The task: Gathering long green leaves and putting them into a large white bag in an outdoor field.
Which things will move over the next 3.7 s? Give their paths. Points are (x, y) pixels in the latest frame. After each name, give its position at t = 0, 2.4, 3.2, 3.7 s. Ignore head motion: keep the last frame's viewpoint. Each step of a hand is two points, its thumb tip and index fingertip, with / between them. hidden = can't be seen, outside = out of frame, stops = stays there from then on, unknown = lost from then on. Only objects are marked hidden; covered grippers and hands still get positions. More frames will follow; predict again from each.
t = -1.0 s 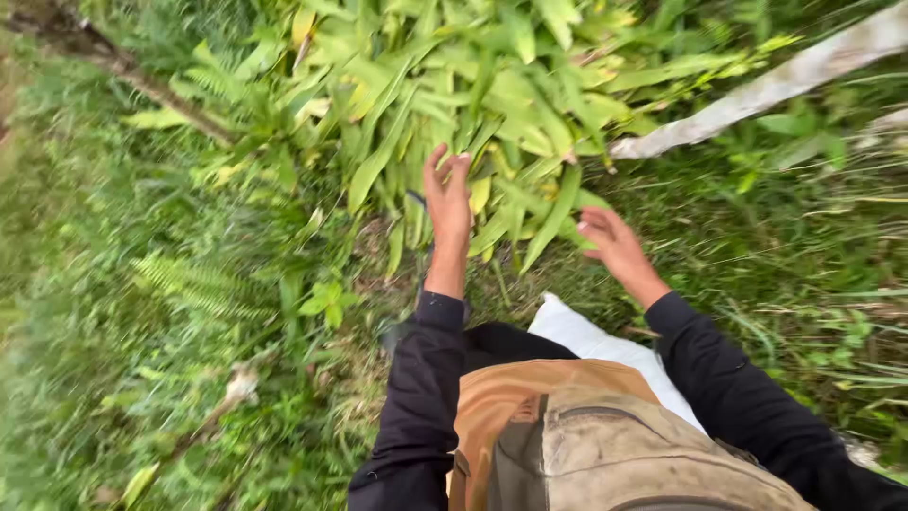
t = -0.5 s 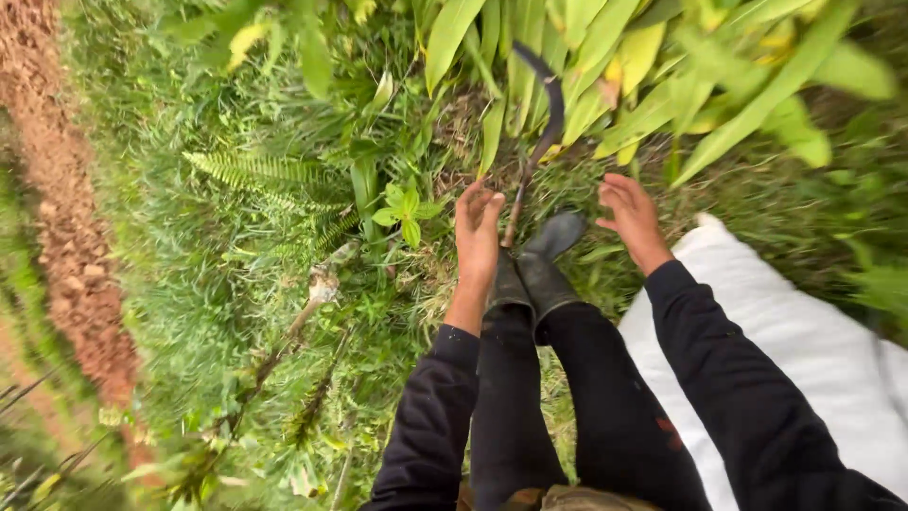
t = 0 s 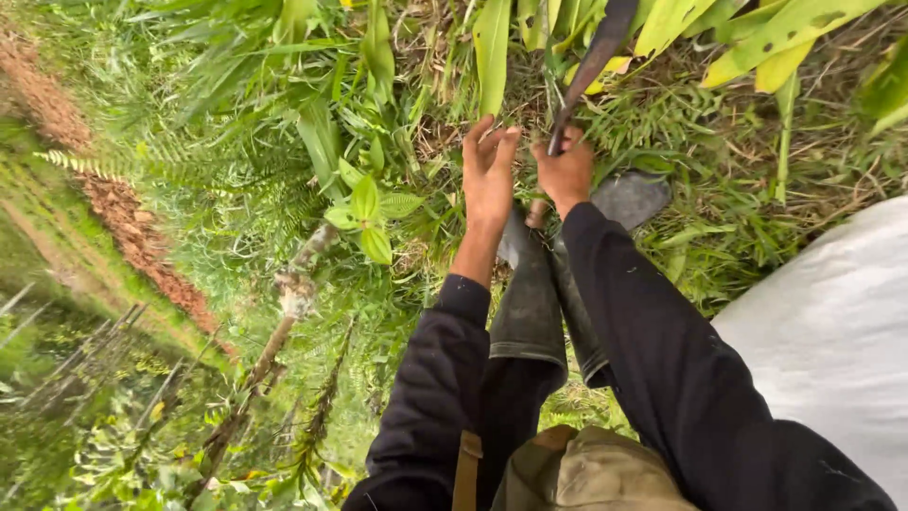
curved sickle with wooden handle: (570, 102) hidden hidden outside
left hand: (511, 134)/(486, 121) outside unknown

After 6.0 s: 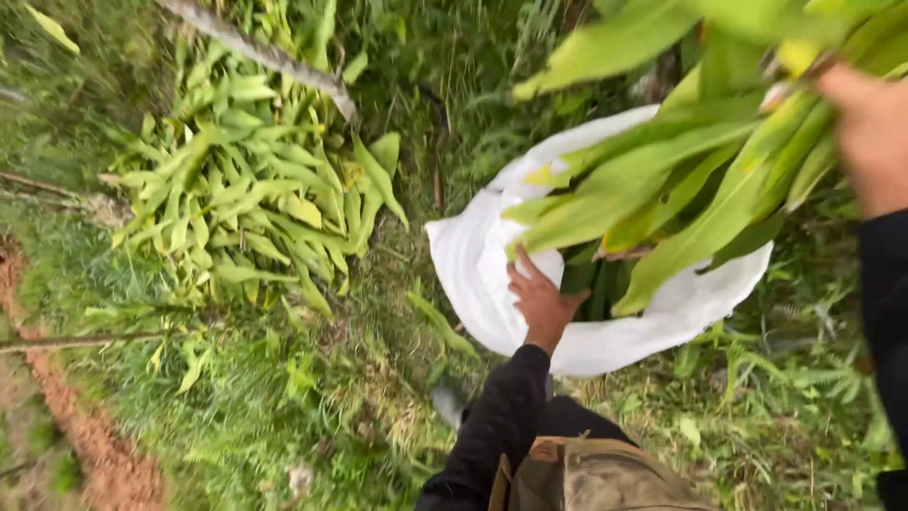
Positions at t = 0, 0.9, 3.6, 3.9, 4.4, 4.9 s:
large white sack: (596, 270) (586, 291) (538, 298) (554, 286) (578, 273) (584, 224)
bunch of long green leaves: hidden (605, 131) (593, 265) (582, 258) (617, 264) (607, 289)
left hand: (583, 290)/(509, 246) (476, 292)/(467, 283) (482, 212)/(503, 226) (460, 197)/(476, 203) (460, 216)/(467, 216) (446, 203)/(454, 218)

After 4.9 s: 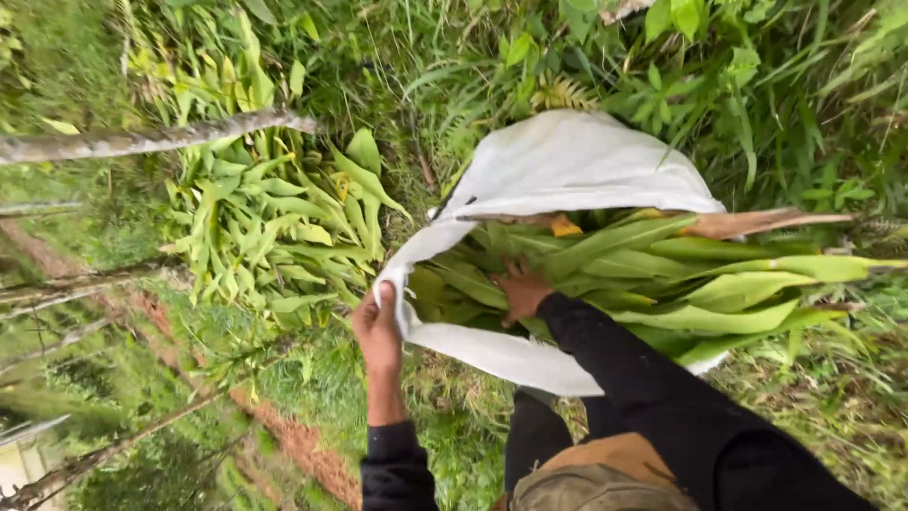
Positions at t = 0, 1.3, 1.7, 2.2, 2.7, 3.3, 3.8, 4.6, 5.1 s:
large white sack: (553, 248) (540, 244) (546, 241) (549, 277) (554, 265) (636, 251) (599, 233) (545, 206) (545, 206)
bunch of long green leaves: (624, 277) (675, 267) (609, 248) (566, 274) (541, 272) (588, 290) (588, 290) hidden hidden
left hand: (382, 287)/(400, 292) (684, 156)/(632, 84) (665, 291)/(656, 243) (604, 305)/(574, 268) (621, 296)/(645, 283) (603, 329)/(624, 288) (387, 418)/(375, 403) outside (238, 438)/(246, 432)
right hand: (501, 332)/(488, 277) (724, 351)/(746, 331) (733, 349)/(748, 336) (768, 383)/(807, 400) (806, 372)/(845, 391) (799, 350)/(848, 338) unknown

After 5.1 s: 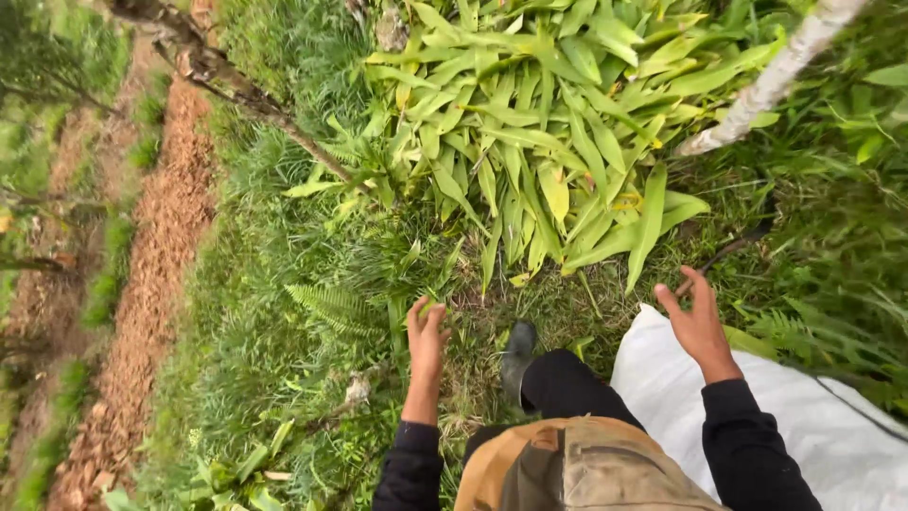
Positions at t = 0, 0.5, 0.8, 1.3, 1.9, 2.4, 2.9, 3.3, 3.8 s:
bunch of long green leaves: hidden hidden hidden (569, 175) (578, 180) (595, 201) (625, 276) (607, 279) (593, 289)
left hand: (438, 306)/(424, 296) (462, 190)/(450, 188) (483, 151)/(468, 155) (520, 138)/(503, 102) (548, 181)/(551, 185) (573, 216)/(571, 205) (564, 265)/(565, 281) (620, 267)/(569, 236) (594, 284)/(585, 285)
right hand: (660, 286)/(686, 267) (673, 188)/(696, 190) (665, 164)/(682, 181) (611, 159)/(621, 168) (558, 157)/(563, 158) (596, 208)/(602, 208) (643, 283)/(643, 281) (592, 303)/(598, 290) (617, 287)/(633, 285)

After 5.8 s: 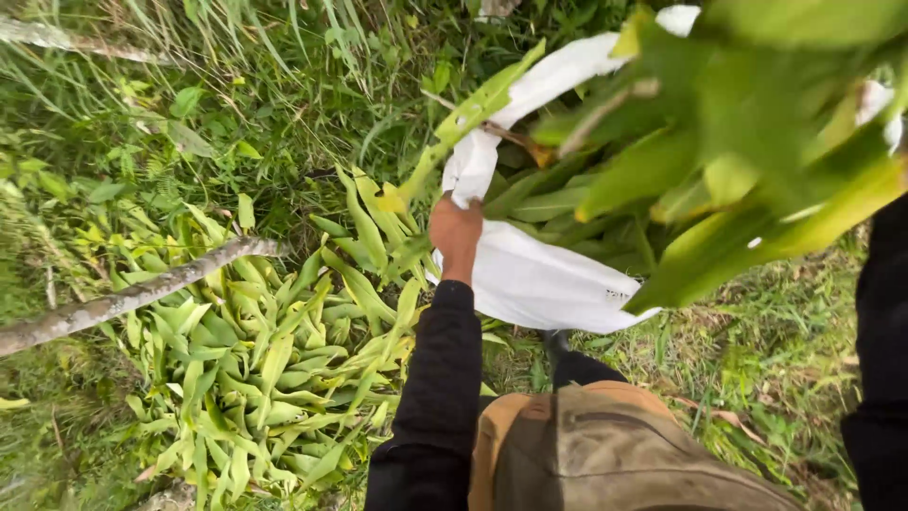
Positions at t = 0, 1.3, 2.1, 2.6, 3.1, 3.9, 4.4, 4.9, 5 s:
large white sack: (596, 213) (605, 189) (612, 195) (601, 212) (608, 202) (622, 183) (599, 259) stops
bunch of long green leaves: hidden (591, 207) (605, 197) (584, 196) (594, 186) (598, 203) (619, 187) (619, 187) hidden
left hand: (479, 196)/(436, 187) (390, 228)/(367, 206) (401, 215)/(364, 207) (644, 241)/(645, 176) (654, 235)/(650, 168) (637, 261)/(645, 213) (467, 283)/(434, 257) (395, 421)/(384, 420) (417, 423)/(411, 427)

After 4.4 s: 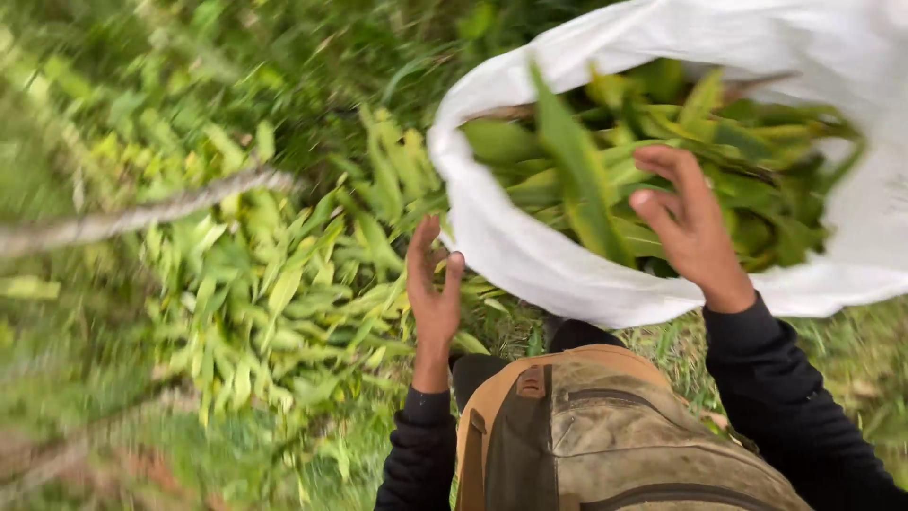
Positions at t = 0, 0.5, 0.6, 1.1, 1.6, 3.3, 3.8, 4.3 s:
bunch of long green leaves: hidden (477, 351) (477, 351) (477, 351) (496, 368) (424, 299) (406, 276) (409, 296)
handful of yellow-green leaves: hidden (469, 283) (469, 283) (469, 283) (470, 293) hidden hidden (392, 279)
left hand: (457, 254)/(428, 221) (374, 372)/(366, 369) (398, 377)/(392, 378) (468, 337)/(449, 355) (475, 345)/(474, 348) (397, 303)/(404, 316) (366, 277)/(378, 284) (375, 292)/(384, 290)
right hand: (637, 197)/(643, 159) (456, 315)/(456, 294) (482, 329)/(489, 305) (487, 313)/(476, 274) (500, 305)/(492, 293) unknown

